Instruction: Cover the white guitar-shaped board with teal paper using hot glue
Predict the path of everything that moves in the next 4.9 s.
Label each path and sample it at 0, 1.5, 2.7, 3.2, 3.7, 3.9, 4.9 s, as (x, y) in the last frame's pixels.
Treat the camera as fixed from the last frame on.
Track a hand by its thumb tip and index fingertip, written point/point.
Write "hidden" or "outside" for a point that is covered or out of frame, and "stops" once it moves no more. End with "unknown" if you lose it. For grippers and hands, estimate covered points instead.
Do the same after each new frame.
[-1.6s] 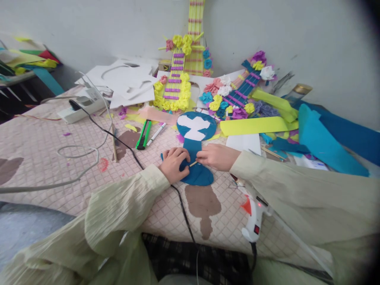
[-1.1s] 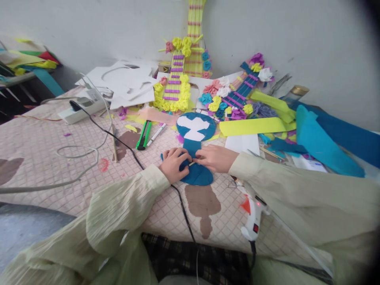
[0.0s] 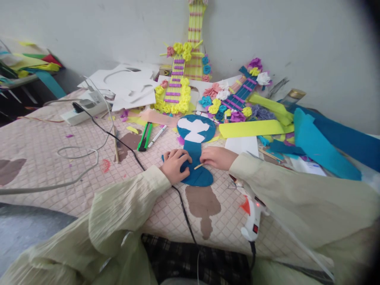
white hot glue gun: (254, 211) (256, 206) (242, 191) (236, 187) (246, 195) (243, 191) (247, 147)
long translucent glue stick: (299, 244) (318, 270) (333, 208) (371, 229) outside outside (282, 168)
left hand: (187, 169)/(191, 164) (191, 167)/(192, 164) (257, 233)/(261, 234) (255, 225)/(257, 210) (268, 237)/(274, 239) (261, 227)/(266, 228) (192, 182)/(192, 171)
right hand: (204, 162)/(202, 165) (256, 233)/(254, 261) (250, 223)/(257, 223) (304, 233)/(295, 203) (379, 253)/(346, 239) (351, 226)/(326, 215) (244, 150)/(235, 152)

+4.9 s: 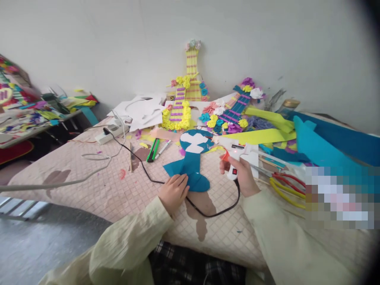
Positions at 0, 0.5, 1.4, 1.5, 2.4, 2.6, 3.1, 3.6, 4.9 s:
guitar-shaped board covered in teal paper: (192, 160) (193, 159) (198, 159) (199, 158) (197, 144) (172, 120) (188, 123) (189, 137) (179, 155)
white hot glue gun: (233, 154) (228, 161) (223, 161) (225, 159) (256, 147) (250, 149) (216, 166) (227, 177) hidden
long translucent glue stick: (264, 171) (261, 167) (262, 167) (264, 167) (291, 160) (284, 161) (253, 175) hidden hidden
left hand: (189, 187)/(191, 178) (189, 190)/(193, 178) (190, 172)/(185, 170) (191, 171)/(188, 168) (209, 172)/(206, 156) (193, 148)/(187, 133) (209, 138)/(200, 126) (213, 154)/(206, 144) (203, 158)/(199, 157)
right hand: (228, 156)/(222, 159) (223, 163)/(219, 168) (221, 163)/(215, 160) (223, 161)/(217, 159) (250, 151)/(244, 156) (243, 152)/(239, 160) (216, 163)/(226, 175) (220, 163)/(221, 172) (219, 165)/(218, 182)

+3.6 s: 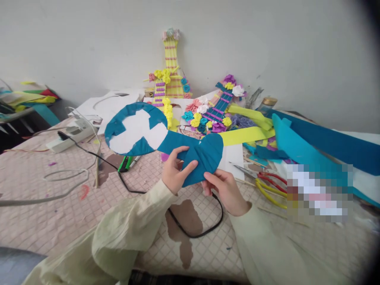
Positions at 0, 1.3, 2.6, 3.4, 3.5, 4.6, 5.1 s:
guitar-shaped board covered in teal paper: (166, 142) (155, 165) stops
left hand: (196, 161)/(188, 148) (185, 166)/(181, 164) (183, 165)/(178, 164) (185, 167)/(182, 169) (184, 166)/(181, 166) (192, 185)/(192, 181) (191, 181)/(190, 174)
right hand: (205, 172)/(206, 182) (203, 175)/(203, 194) (199, 188)/(201, 192) (194, 188)/(198, 188) (195, 185)/(200, 186) (194, 186)/(194, 188) (195, 185)/(197, 189)

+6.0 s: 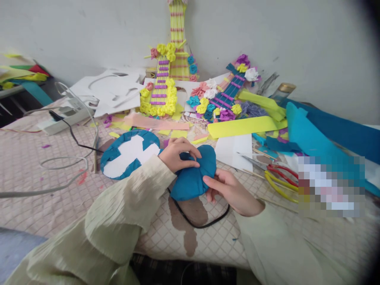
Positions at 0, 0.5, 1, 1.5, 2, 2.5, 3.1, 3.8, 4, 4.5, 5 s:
guitar-shaped board covered in teal paper: (157, 154) (155, 153) (147, 151) (149, 142) (177, 103) (178, 113) (173, 102) (159, 92) (142, 114) (139, 129) (133, 130)
left hand: (201, 166)/(200, 159) (198, 163)/(189, 157) (197, 156)/(187, 150) (201, 141)/(194, 132) (212, 166)/(197, 136) (213, 147)/(206, 146) (175, 147)/(173, 135) (228, 168)/(217, 154) (193, 126)/(190, 148) (181, 139)/(182, 149) (176, 133)/(177, 147)
right hand: (202, 177)/(206, 183) (201, 178)/(204, 183) (199, 184)/(200, 181) (207, 169)/(210, 182) (228, 134)/(228, 143) (223, 144)/(221, 152) (232, 146)/(228, 154) (241, 158)/(228, 157) (228, 153)/(222, 166) (195, 173)/(196, 175) (204, 152)/(205, 155)

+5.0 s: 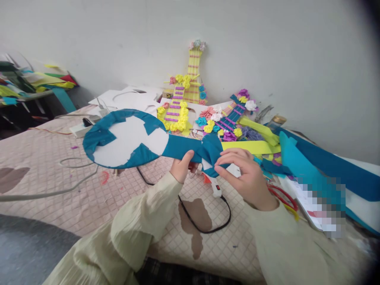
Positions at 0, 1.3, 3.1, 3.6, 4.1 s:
guitar-shaped board covered in teal paper: (164, 145) (165, 143) hidden (199, 158) (156, 171)
white hot glue gun: (215, 185) hidden hidden hidden (220, 194)
right hand: (217, 167)/(218, 169) (199, 191)/(199, 160) (223, 187)/(220, 170) (239, 208)/(238, 221) (221, 202)/(225, 201)

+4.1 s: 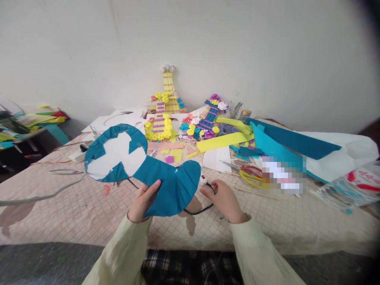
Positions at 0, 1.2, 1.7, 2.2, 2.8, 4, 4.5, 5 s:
guitar-shaped board covered in teal paper: (144, 169) (150, 141) (153, 128) (167, 141) (186, 140) (170, 134) (139, 130) (159, 120)
white hot glue gun: (204, 180) (202, 176) (214, 156) (211, 164) hidden (200, 157) (200, 157) hidden
left hand: (160, 180)/(157, 185) (165, 150)/(162, 149) (158, 131)/(164, 127) (183, 144)/(183, 147) (196, 163)/(193, 163) unknown
right hand: (204, 186)/(210, 185) (201, 181)/(205, 185) (213, 162)/(214, 159) (207, 152)/(201, 158) (210, 154)/(208, 156) (212, 153)/(210, 154) (207, 157)/(204, 159) (191, 162)/(193, 164)

